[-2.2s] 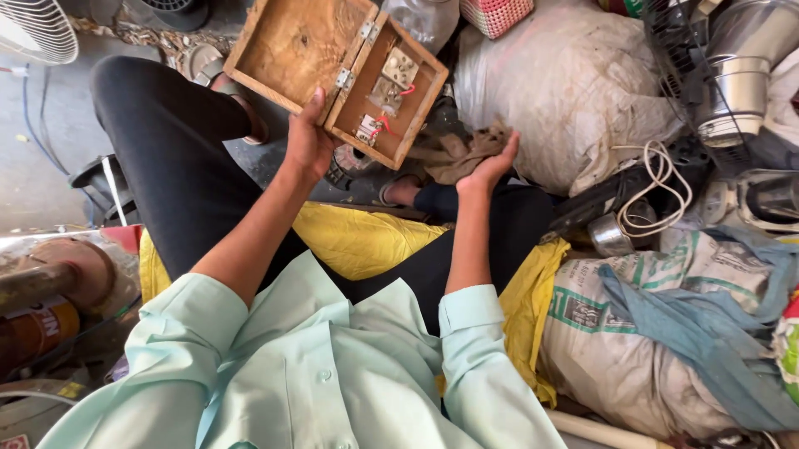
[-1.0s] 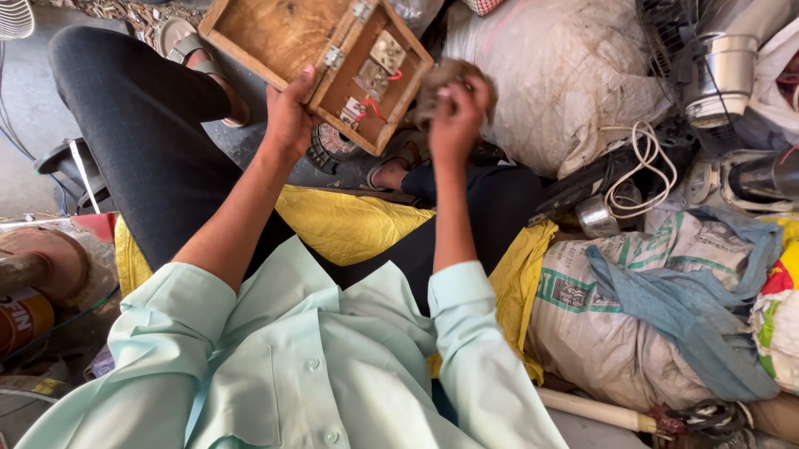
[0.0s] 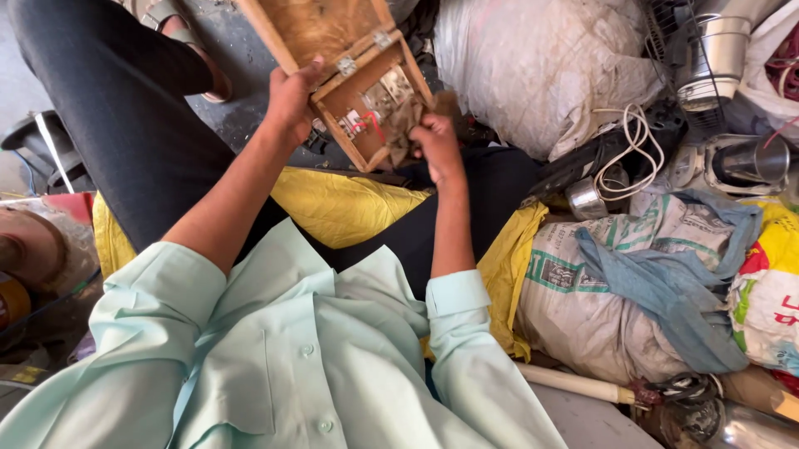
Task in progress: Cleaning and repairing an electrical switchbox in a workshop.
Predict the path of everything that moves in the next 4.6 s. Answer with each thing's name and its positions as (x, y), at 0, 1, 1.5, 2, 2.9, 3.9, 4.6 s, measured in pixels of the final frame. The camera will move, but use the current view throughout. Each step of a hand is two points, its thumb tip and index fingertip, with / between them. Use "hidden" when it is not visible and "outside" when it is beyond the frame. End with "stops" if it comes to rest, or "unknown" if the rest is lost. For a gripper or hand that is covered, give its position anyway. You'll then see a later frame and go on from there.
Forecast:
hinged wooden switchbox: (345, 65) (334, 65) (337, 68) (340, 72) (307, 49) (317, 64) (333, 76)
brown cleaning rag: (412, 122) (444, 101) (379, 147) (388, 127) (403, 114) (447, 101) (428, 85)
left hand: (320, 63)/(316, 62) (316, 68)/(317, 58) (309, 64)/(311, 58) (307, 65)/(308, 55) (273, 53)/(290, 44) (284, 64)/(288, 53) (293, 71)/(303, 69)
right hand: (410, 135)/(412, 137) (458, 95)/(461, 101) (377, 138)/(374, 130) (394, 113)/(394, 116) (395, 126)/(401, 105) (482, 92)/(477, 82) (451, 75)/(440, 65)

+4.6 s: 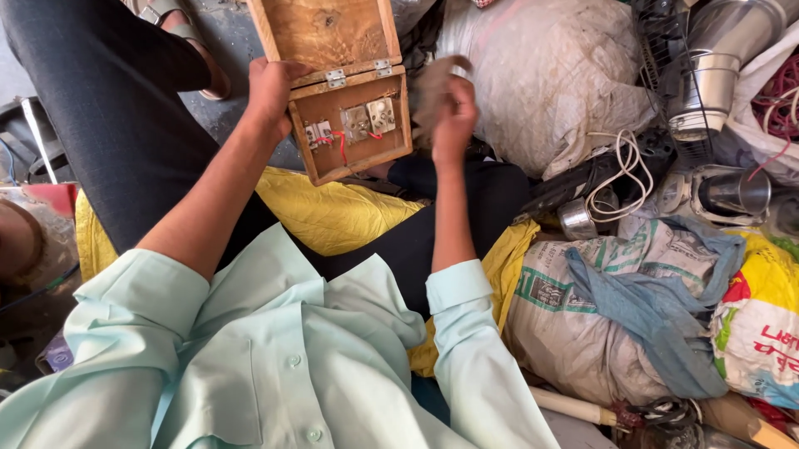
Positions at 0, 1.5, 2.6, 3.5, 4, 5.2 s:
hinged wooden switchbox: (340, 77) (343, 80) (330, 77) (336, 78) (330, 63) (302, 55)
brown cleaning rag: (433, 95) (427, 82) (417, 94) (427, 65) (352, 80) (488, 86)
left hand: (300, 68)/(309, 67) (303, 63)/(308, 58) (294, 60)/(299, 54) (299, 66)/(306, 61) (299, 63)/(294, 61) (257, 44)/(252, 39)
right hand: (457, 88)/(447, 77) (404, 92)/(416, 97) (435, 82)/(437, 75) (383, 96)/(379, 88) (359, 115)/(344, 102) (480, 109)/(512, 125)

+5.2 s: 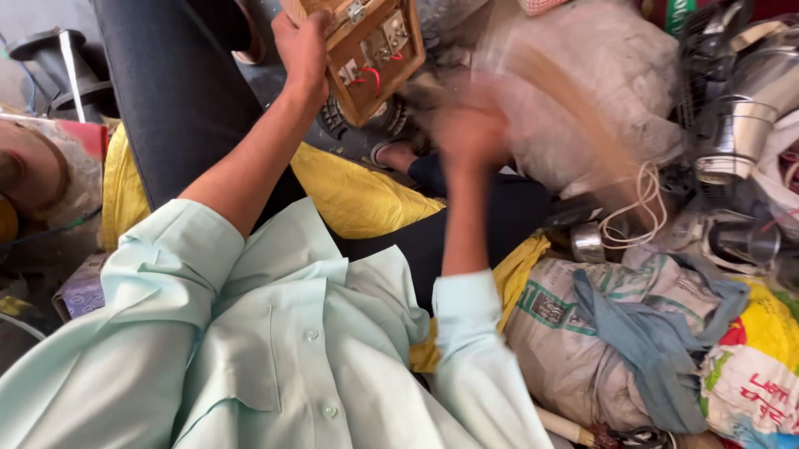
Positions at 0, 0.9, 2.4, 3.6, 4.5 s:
hinged wooden switchbox: (365, 37) (347, 25) (365, 14) outside outside
brown cleaning rag: (549, 106) (487, 76) (402, 108) outside outside
left hand: (324, 17)/(319, 11) (318, 15)/(316, 2) (341, 17)/(338, 8) outside outside
right hand: (535, 127)/(565, 148) (573, 84)/(585, 69) (377, 130)/(369, 119) outside outside

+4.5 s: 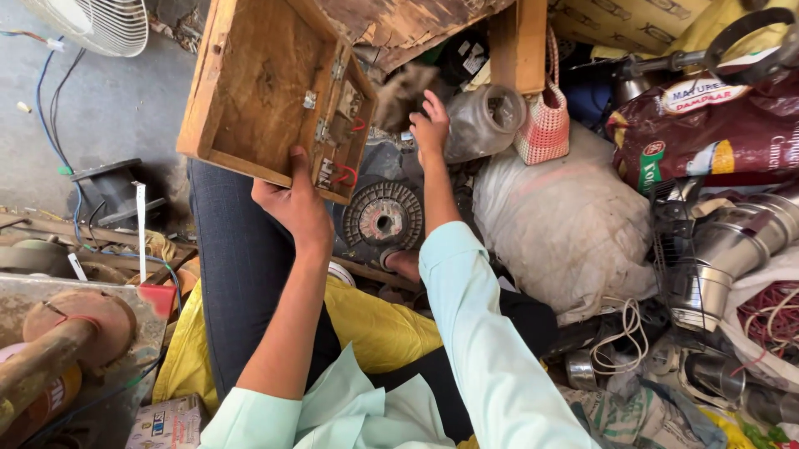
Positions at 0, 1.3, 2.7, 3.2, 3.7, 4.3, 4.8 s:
hinged wooden switchbox: (287, 97) (456, 221) (454, 231) (448, 235) (456, 241) (476, 256) (458, 265)
brown cleaning rag: (399, 95) hidden (410, 208) stops
left hand: (295, 147)/(294, 144) (410, 238)/(420, 219) (444, 240)/(428, 205) (433, 227)/(425, 194) (421, 232)/(422, 198) (438, 268)/(442, 213) (426, 281)/(442, 238)
right hand: (413, 113)/(427, 92) (501, 268)/(496, 230) (593, 372)/(674, 334) (616, 389)/(666, 350) (560, 302)/(579, 275) (478, 310)/(499, 277) (538, 287)/(516, 260)

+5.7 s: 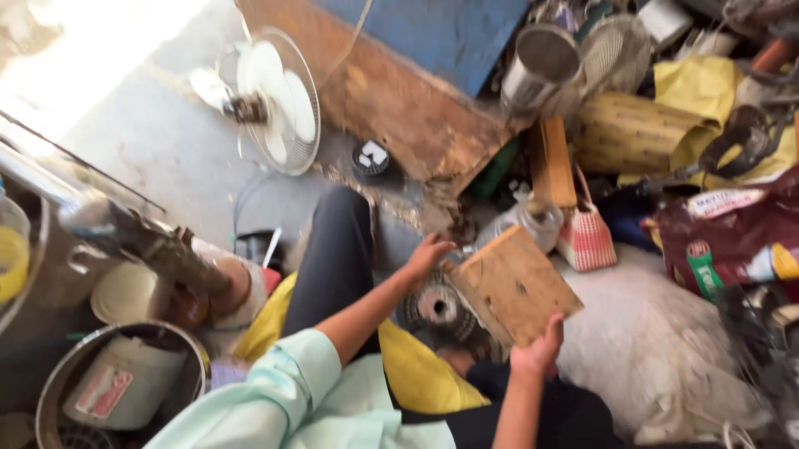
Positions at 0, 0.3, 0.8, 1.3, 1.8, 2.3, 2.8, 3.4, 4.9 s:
hinged wooden switchbox: (512, 287) (503, 283) (489, 284) (490, 284) (487, 281) (486, 283) (485, 275) (482, 280) (479, 300)
left hand: (452, 251)/(457, 237) (455, 252)/(451, 273) (450, 256)/(449, 241) (454, 244)/(457, 226) (443, 224)/(460, 223) (457, 239)/(464, 224) (453, 240)/(464, 213) (452, 258)/(471, 225) (473, 272)/(471, 251)
right hand: (560, 314)/(553, 291) (553, 304)/(545, 284) (537, 300)/(530, 291) (531, 297)/(529, 287) (535, 297)/(526, 284) (529, 296)/(525, 286) (526, 295)/(526, 283) (522, 300)/(529, 290) (549, 303)/(528, 292)

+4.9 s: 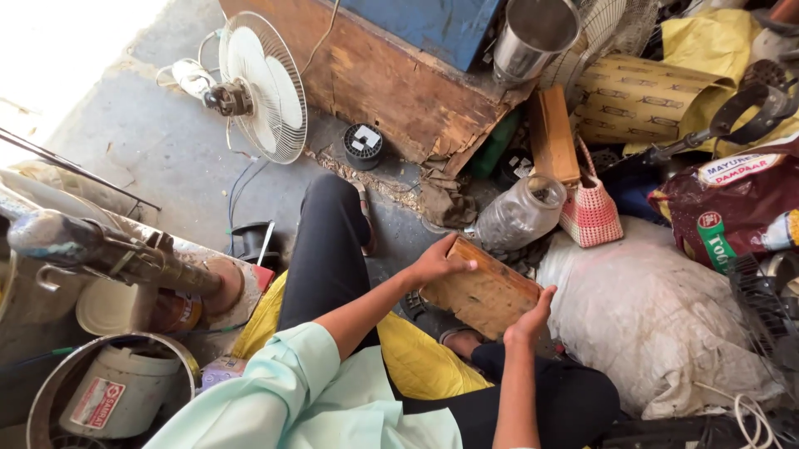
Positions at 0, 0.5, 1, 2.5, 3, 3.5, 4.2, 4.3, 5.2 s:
hinged wooden switchbox: (482, 289) (484, 287) (479, 288) (455, 264) (450, 274) (453, 279) (444, 277) (449, 275) (463, 266)
left hand: (474, 262)/(472, 240) (480, 268)/(473, 242) (460, 235)/(456, 242) (457, 239)/(449, 240) (477, 252)/(465, 250) (473, 252)/(464, 250) (467, 249)/(459, 245) (464, 249)/(455, 246) (463, 235)/(461, 233)
right hand: (555, 288)/(533, 277) (559, 298)/(530, 287) (547, 290)/(518, 288) (488, 270)/(501, 262) (480, 276)/(484, 273) (482, 275)/(486, 267) (485, 276)/(484, 272) (495, 279)/(495, 273) (480, 274)/(496, 266)

